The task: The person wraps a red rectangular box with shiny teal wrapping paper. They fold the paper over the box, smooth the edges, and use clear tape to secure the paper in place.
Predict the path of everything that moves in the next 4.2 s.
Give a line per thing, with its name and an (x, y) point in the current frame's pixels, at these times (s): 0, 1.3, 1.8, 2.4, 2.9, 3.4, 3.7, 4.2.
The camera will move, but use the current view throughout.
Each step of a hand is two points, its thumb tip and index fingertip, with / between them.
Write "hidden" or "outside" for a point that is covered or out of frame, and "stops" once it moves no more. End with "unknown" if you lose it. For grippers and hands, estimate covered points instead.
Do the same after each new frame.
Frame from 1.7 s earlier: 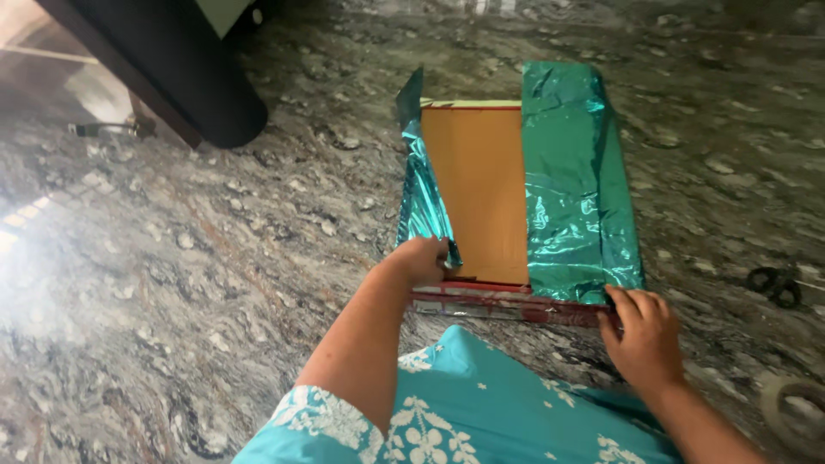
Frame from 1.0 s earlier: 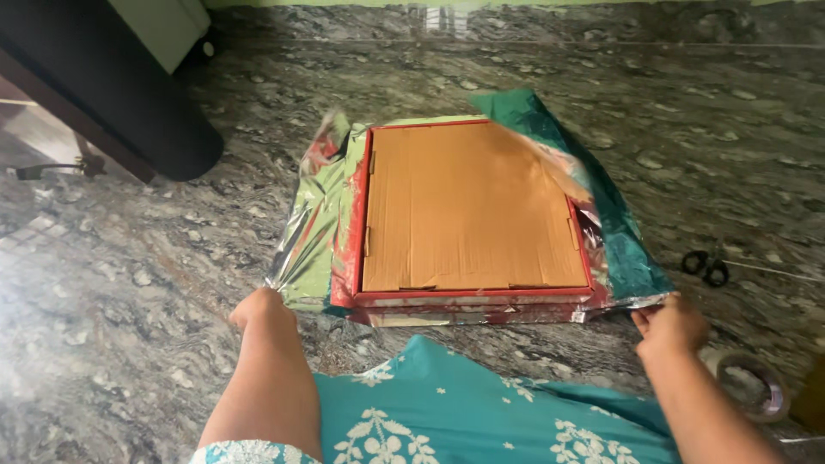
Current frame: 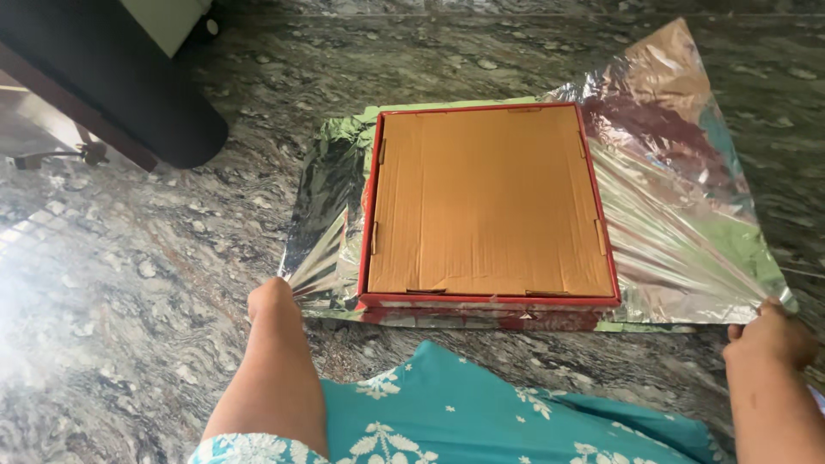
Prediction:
red box with brown cardboard base: (487, 206) (535, 220) (546, 200) stops
shiny teal and silver wrapping paper: (516, 213) (536, 223) (532, 207) (564, 208) (580, 206) (579, 213) (577, 210) (543, 213)
left hand: (291, 287)/(279, 296) (276, 290)/(268, 297) (277, 284)/(271, 290) (509, 253)/(519, 250) (554, 305)/(556, 289) (554, 310)/(565, 291) (548, 314)/(567, 291) (544, 321)/(570, 301)
right hand: (770, 298)/(767, 303) (518, 347)/(526, 277) (548, 311)/(545, 256) (536, 315)/(539, 266) (632, 260)/(625, 251) (761, 288)/(794, 328) (757, 275)/(768, 285) (599, 293)/(583, 280)

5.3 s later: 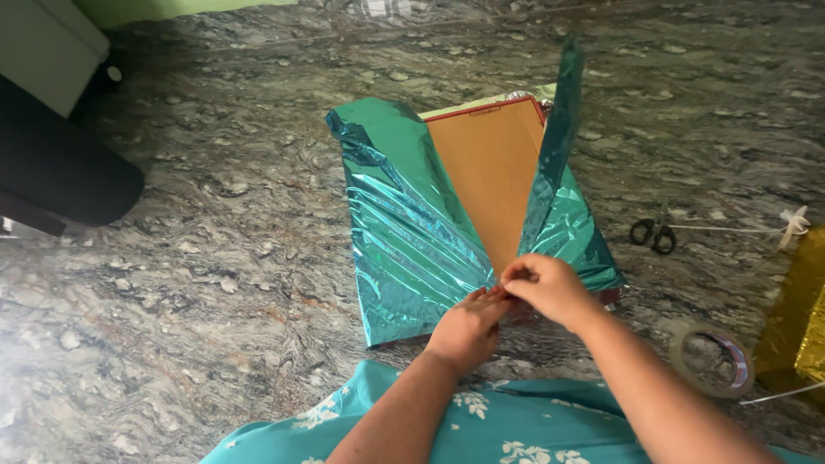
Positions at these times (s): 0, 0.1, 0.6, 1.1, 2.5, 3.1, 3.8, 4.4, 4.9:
red box with brown cardboard base: (487, 209) (487, 209) (487, 209) (487, 209) (472, 208) (465, 210) (459, 192) (453, 199) (449, 203)
left hand: (490, 323)/(510, 303) (494, 320)/(513, 294) (381, 277)/(379, 274) (198, 321)/(206, 306) (394, 348)/(365, 283) (382, 329)/(352, 275) (374, 338)/(363, 302) (364, 336)/(362, 318) (327, 280)/(322, 266)
right hand: (510, 286)/(507, 280) (527, 271)/(520, 265) (608, 261)/(621, 261) (711, 282)/(706, 281) (607, 259)/(607, 271) (584, 264)/(579, 262) (590, 244)/(577, 231) (580, 245)/(563, 242) (570, 248)/(565, 254)

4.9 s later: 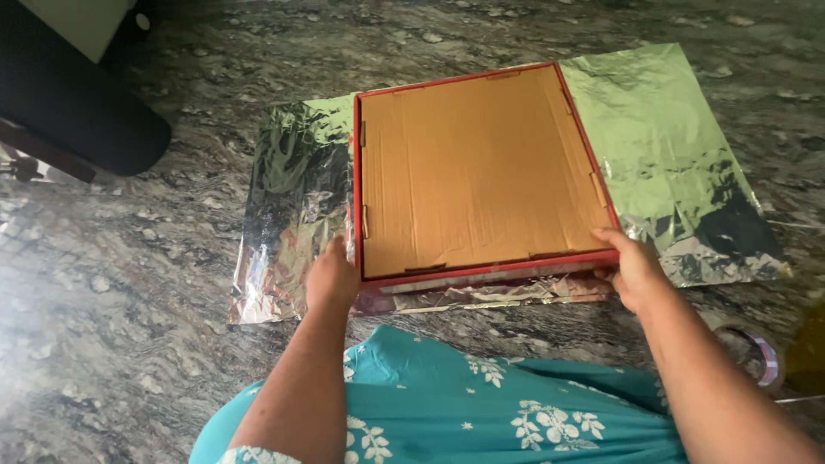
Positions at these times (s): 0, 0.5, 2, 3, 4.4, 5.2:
shiny teal and silver wrapping paper: (490, 187) (490, 187) (463, 189) (447, 178) (476, 187) (475, 179)
left hand: (344, 250)/(339, 236) (403, 263)/(344, 222) (450, 289)/(442, 255) (508, 298)/(506, 246) (516, 278)/(507, 251) (492, 306)/(496, 251)
right hand: (602, 229)/(595, 235) (659, 234)/(659, 234) (579, 218)/(578, 208) (537, 201)/(548, 186) (461, 184)/(479, 150) (521, 220)/(553, 176)

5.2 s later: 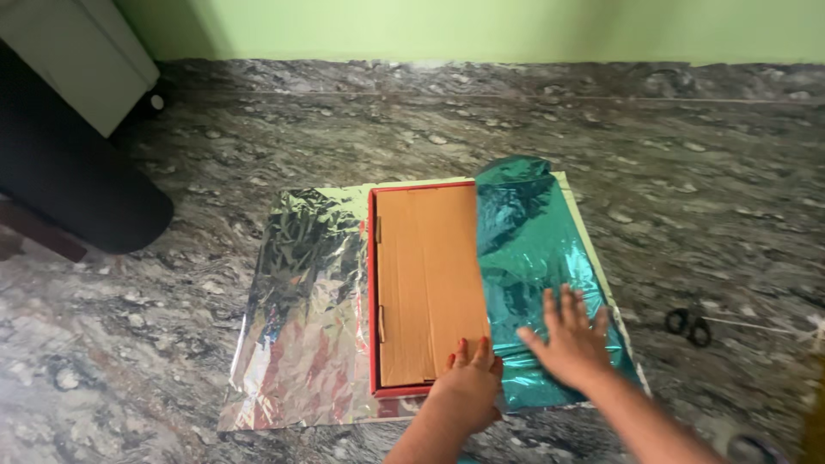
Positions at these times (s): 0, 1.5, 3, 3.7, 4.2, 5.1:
red box with brown cardboard base: (480, 284) (480, 284) (468, 290) (471, 292) (473, 294) (474, 301)
shiny teal and silver wrapping paper: (483, 290) (464, 290) (456, 306) (457, 309) (460, 310) (471, 308)
left hand: (494, 419)/(495, 357) (439, 384)/(442, 375) (358, 333)/(348, 343) (353, 333)/(343, 343) (350, 336)/(342, 347) (369, 327)/(354, 345)
right hand: (520, 327)/(548, 285) (624, 381)/(630, 369) (589, 304)/(597, 305) (599, 314)/(622, 306) (608, 334)/(616, 336) (463, 320)/(488, 282)

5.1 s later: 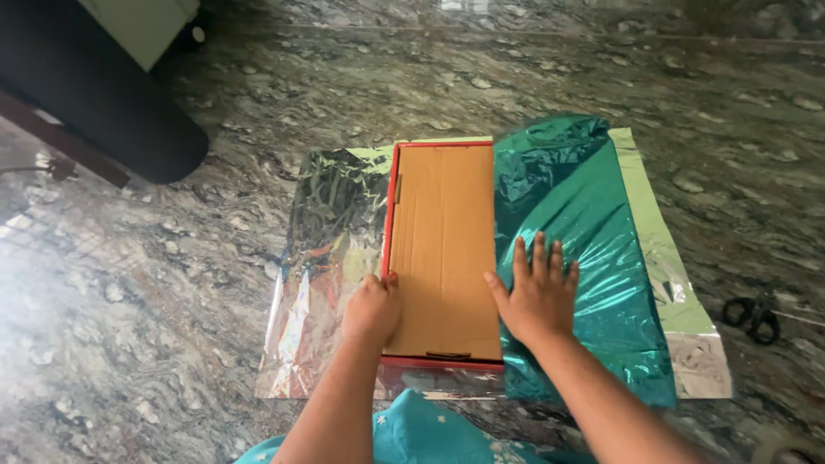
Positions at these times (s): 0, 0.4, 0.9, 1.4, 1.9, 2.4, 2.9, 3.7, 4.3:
shiny teal and silver wrapping paper: (500, 264) (500, 268) (498, 266) (496, 262) (500, 254) (513, 264) (520, 260) stops
left hand: (391, 274)/(378, 290) (384, 275)/(382, 292) (392, 284)/(396, 267) (397, 268)/(398, 265) (313, 297)/(279, 308) (419, 256)/(413, 228) (492, 304)/(479, 260) (499, 325)/(486, 265) (502, 338)/(493, 274)
right hand: (489, 276)/(522, 238) (465, 292)/(495, 244) (463, 384)/(449, 311) (476, 378)/(442, 342) (483, 376)/(448, 342) (481, 386)/(446, 354) (485, 398)/(452, 357) (509, 321)/(526, 280) (509, 329)/(515, 279)

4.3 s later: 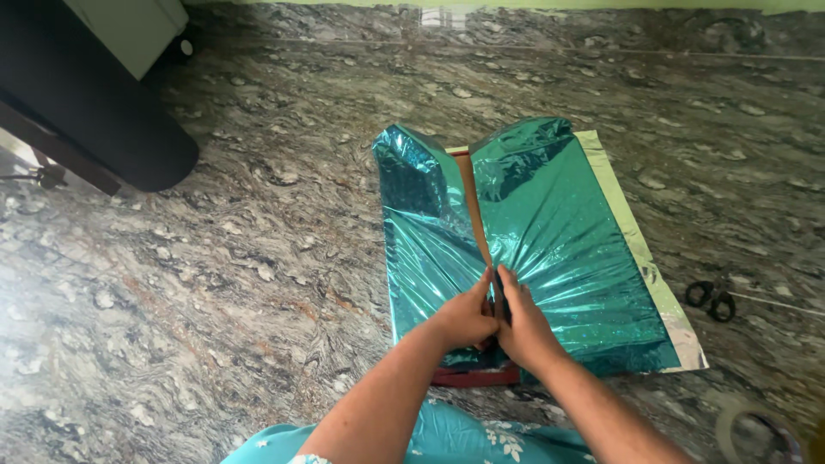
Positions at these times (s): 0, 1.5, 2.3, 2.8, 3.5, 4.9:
shiny teal and silver wrapping paper: (513, 251) (527, 245) stops
left hand: (493, 322)/(483, 264) (483, 322)/(450, 264) (470, 356)/(482, 323) (490, 356)/(491, 347) (496, 359)/(502, 349) (521, 385)/(539, 375)
right hand: (499, 315)/(504, 267) (506, 310)/(525, 290) (558, 357)/(552, 308) (541, 346)/(540, 316) (545, 335)/(538, 311) (552, 362)/(541, 295)

